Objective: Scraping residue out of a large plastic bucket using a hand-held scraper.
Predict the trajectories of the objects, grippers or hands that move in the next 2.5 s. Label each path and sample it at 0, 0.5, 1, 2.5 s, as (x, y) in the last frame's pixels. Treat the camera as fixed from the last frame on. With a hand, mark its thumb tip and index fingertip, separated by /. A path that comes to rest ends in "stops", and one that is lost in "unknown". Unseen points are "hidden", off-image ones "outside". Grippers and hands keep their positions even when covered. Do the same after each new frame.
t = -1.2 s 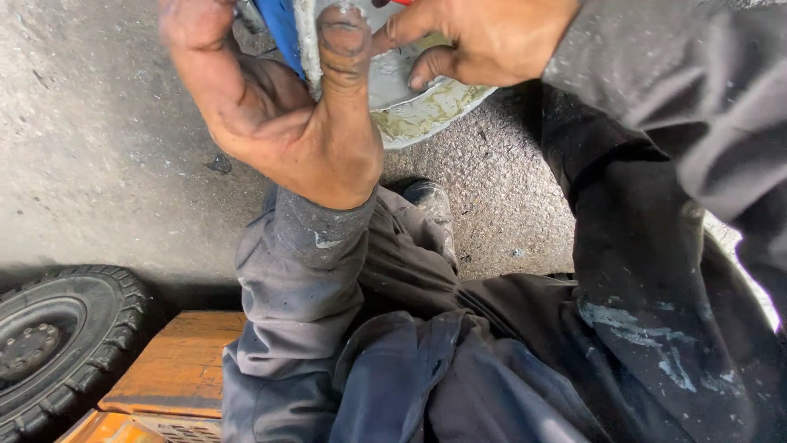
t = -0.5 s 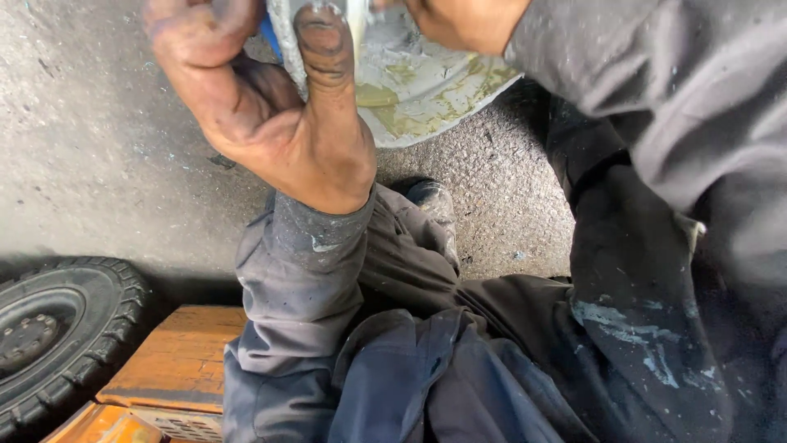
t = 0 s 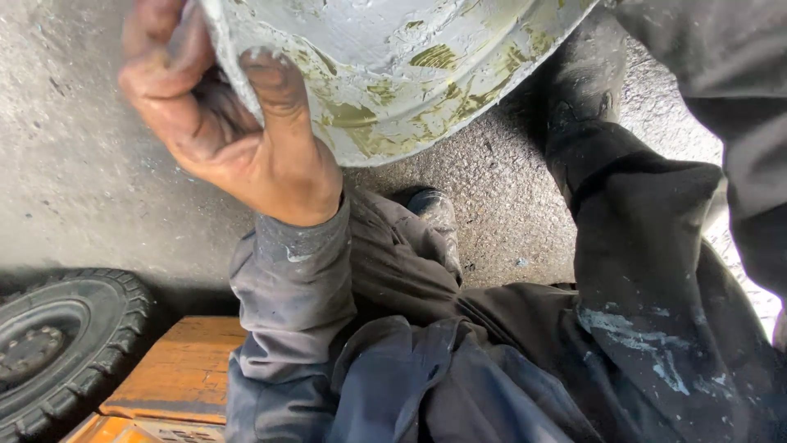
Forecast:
large blue plastic bucket coated in gray residue: (387, 55) (367, 69) (341, 80) (242, 105)
left hand: (274, 68)/(225, 64) (284, 71)/(213, 38) (281, 79)/(205, 41) (200, 150)/(91, 124)

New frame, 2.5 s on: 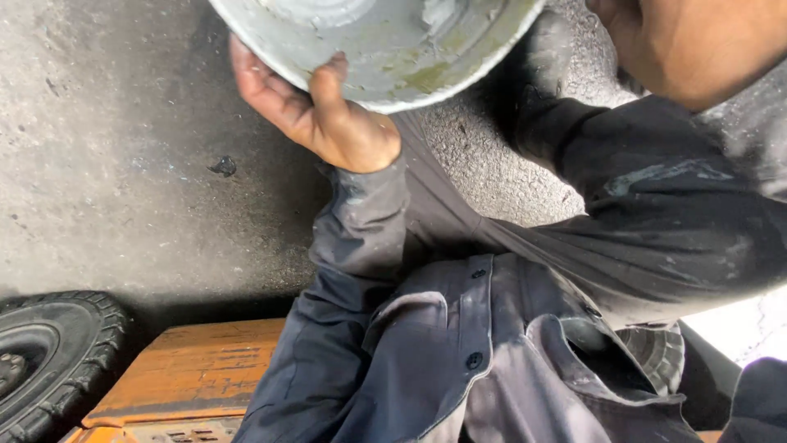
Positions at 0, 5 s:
large blue plastic bucket coated in gray residue: (375, 31) (431, 29)
left hand: (333, 69)/(245, 41) outside/(410, 8)

